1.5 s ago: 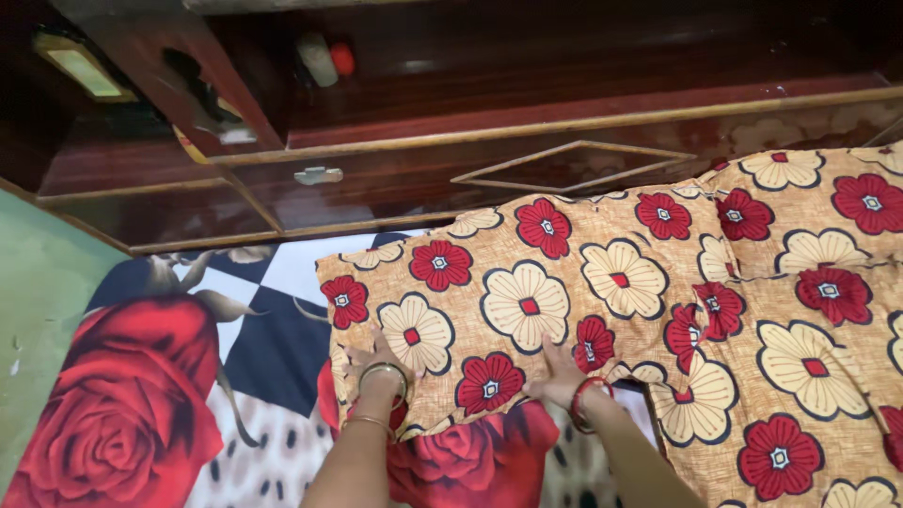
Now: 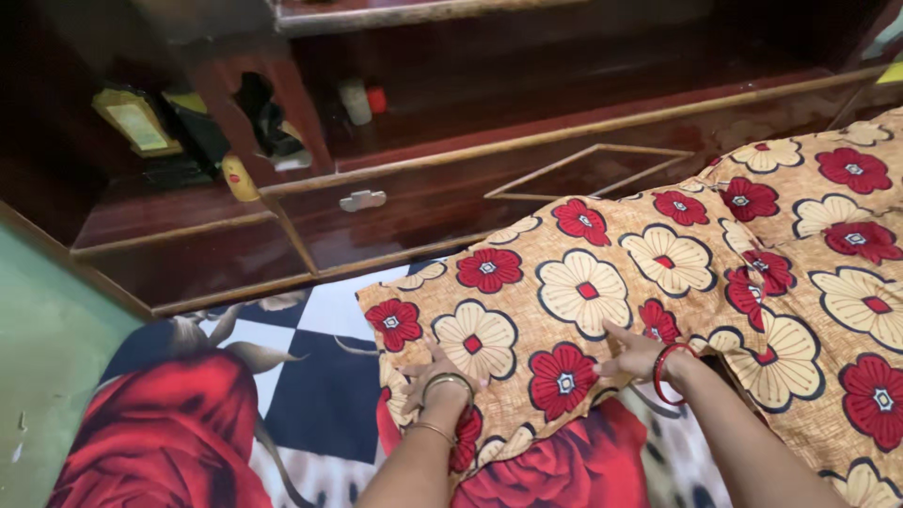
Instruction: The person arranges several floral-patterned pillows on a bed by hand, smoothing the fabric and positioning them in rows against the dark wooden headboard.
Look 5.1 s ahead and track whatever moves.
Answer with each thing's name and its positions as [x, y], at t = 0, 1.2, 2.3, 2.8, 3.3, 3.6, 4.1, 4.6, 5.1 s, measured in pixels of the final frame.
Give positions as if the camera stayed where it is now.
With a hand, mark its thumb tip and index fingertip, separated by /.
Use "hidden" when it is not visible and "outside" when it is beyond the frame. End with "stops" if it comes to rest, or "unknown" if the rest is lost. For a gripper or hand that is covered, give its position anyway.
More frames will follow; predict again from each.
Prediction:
left hand: [486, 385]/[422, 340] [482, 385]/[424, 337] [498, 407]/[463, 355] [499, 424]/[466, 356] [487, 426]/[469, 363] [479, 424]/[471, 362] [487, 421]/[473, 359] [489, 415]/[487, 357] [476, 427]/[471, 367]
right hand: [598, 372]/[608, 322] [627, 365]/[643, 320] [566, 342]/[562, 299] [580, 348]/[572, 305] [575, 358]/[569, 307] [573, 350]/[575, 302] [581, 360]/[578, 300] [597, 355]/[598, 297] [593, 366]/[608, 311]

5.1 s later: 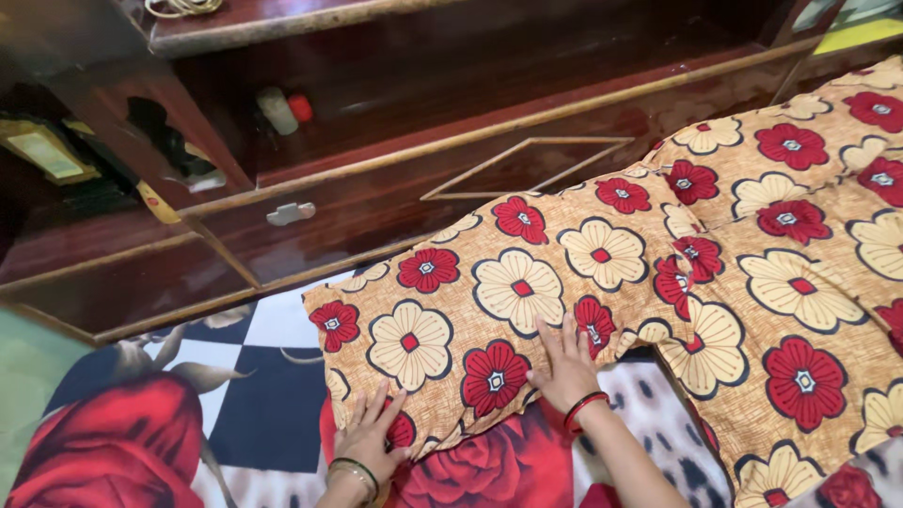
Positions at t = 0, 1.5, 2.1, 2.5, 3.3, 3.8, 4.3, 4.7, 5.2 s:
tan pillow with red and cream flowers: [485, 308] [473, 325] [435, 369] [442, 357] [444, 361] [452, 360] [454, 365] [451, 368] [410, 368]
left hand: [410, 455]/[403, 392] [362, 431]/[361, 428] [321, 456]/[311, 460] [331, 403]/[290, 398] [341, 405]/[286, 403] [341, 406]/[286, 403] [339, 404]/[288, 409] [304, 400]/[305, 401] [269, 393]/[257, 378]
right hand: [529, 376]/[540, 318] [569, 315]/[565, 311] [530, 339]/[517, 337] [521, 316]/[532, 277] [590, 357]/[577, 363] [593, 347]/[579, 351] [562, 320]/[550, 317] [545, 305]/[525, 305] [535, 317]/[540, 304]

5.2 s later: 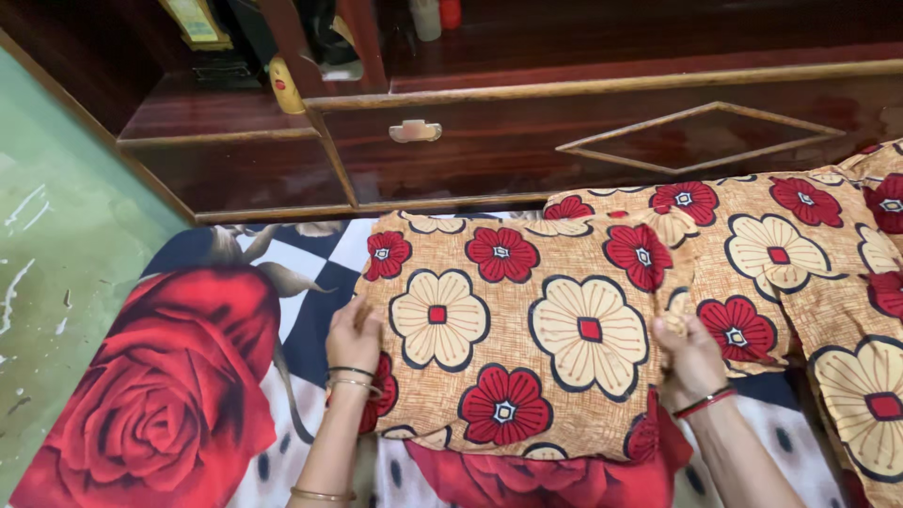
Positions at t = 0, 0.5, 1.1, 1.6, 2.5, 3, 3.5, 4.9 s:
tan pillow with red and cream flowers: [508, 333] [522, 321] [517, 319] [497, 329] [487, 336] [494, 342] [471, 271] [532, 323]
left hand: [372, 313]/[363, 297] [613, 352]/[613, 308] [647, 386]/[654, 352] [627, 391]/[619, 371] [502, 307]/[498, 300] [344, 299]/[349, 320] [322, 237]/[361, 223] [576, 321]/[570, 327]
right hand: [657, 321]/[665, 310] [786, 312]/[806, 291] [781, 322]/[784, 299] [667, 362]/[674, 340] [585, 344]/[567, 332] [592, 352]/[582, 328] [625, 353]/[627, 320] [712, 338]/[683, 326]

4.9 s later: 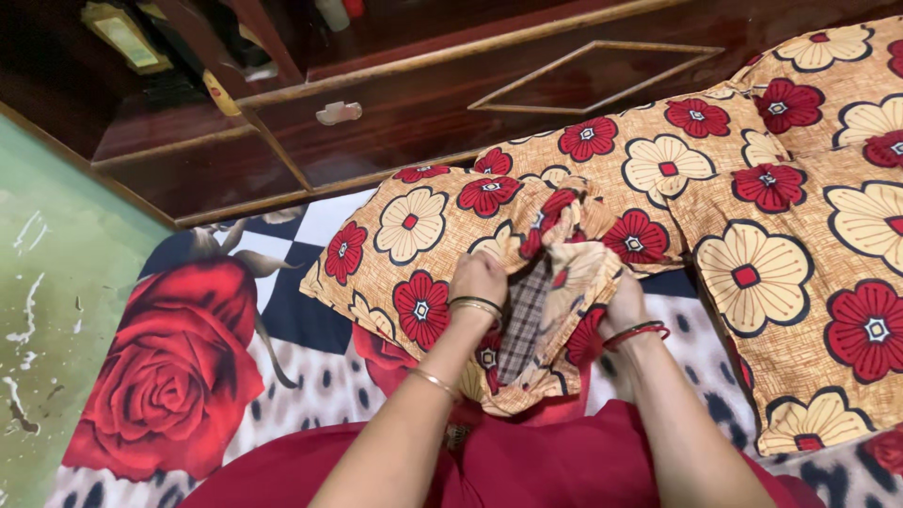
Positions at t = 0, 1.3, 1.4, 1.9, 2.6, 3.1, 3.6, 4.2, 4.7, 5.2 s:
left hand: [493, 258]/[490, 264] [511, 233]/[517, 221] [492, 228]/[496, 220] [513, 227]/[526, 216] [601, 345]/[601, 330] [513, 318]/[508, 303] [507, 304]/[509, 298] [528, 368]/[533, 353] [493, 356]/[492, 335] [516, 349]/[506, 329]
right hand: [601, 255]/[578, 249] [503, 234]/[496, 218] [477, 278]/[467, 265] [498, 335]/[503, 326] [640, 271]/[589, 277] [584, 287]/[574, 264] [584, 269]/[552, 285] [548, 266]/[533, 275] [518, 231]/[520, 240] [576, 249]/[567, 245]

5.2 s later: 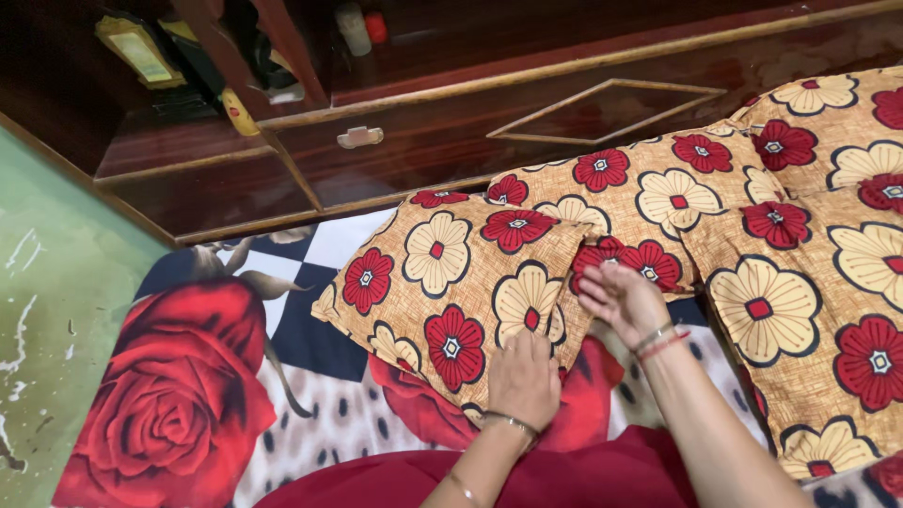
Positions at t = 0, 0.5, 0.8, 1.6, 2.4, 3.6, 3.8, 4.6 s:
tan pillow with red and cream flowers: [473, 296] [474, 301] [467, 305] [350, 200] [244, 215] [305, 290] [300, 297] [312, 299]
left hand: [553, 371]/[542, 350] [559, 351]/[540, 320] [583, 371]/[545, 301] [317, 184]/[270, 150] [89, 183]/[96, 166] [292, 245]/[276, 217] [303, 264]/[290, 233] [330, 324]/[303, 260]
right hand: [610, 270]/[601, 266] [579, 317]/[566, 318] [586, 306]/[569, 308] [415, 206]/[419, 181] [358, 225]/[358, 222] [328, 248]/[339, 219] [316, 261]/[326, 232] [348, 287]/[358, 252]

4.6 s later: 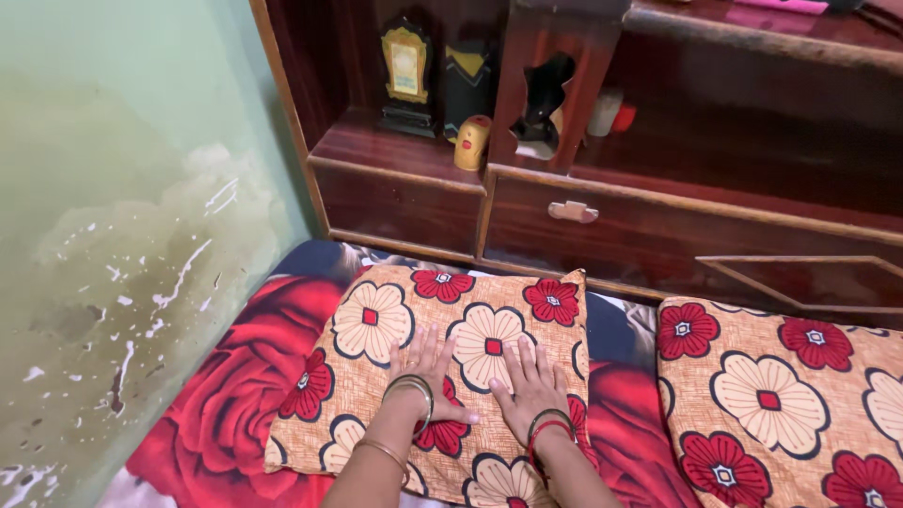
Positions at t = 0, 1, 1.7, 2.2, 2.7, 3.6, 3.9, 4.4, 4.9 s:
tan pillow with red and cream flowers: [440, 378] [440, 378] [440, 378] [440, 378] [440, 378] [432, 370] [432, 363] [412, 357] [311, 333]
left hand: [475, 426]/[449, 335] [481, 431]/[453, 332] [488, 425]/[457, 326] [487, 432]/[455, 329] [374, 382]/[316, 377] [325, 381]/[263, 426] [299, 369]/[288, 401] [271, 357]/[256, 361] [294, 357]/[237, 345]
right hand: [493, 383]/[508, 344] [497, 390]/[513, 350] [503, 382]/[519, 342] [501, 387]/[516, 346] [517, 378]/[555, 345] [520, 369]/[582, 352] [545, 375]/[543, 390] [522, 389]/[531, 364] [421, 343]/[440, 327]

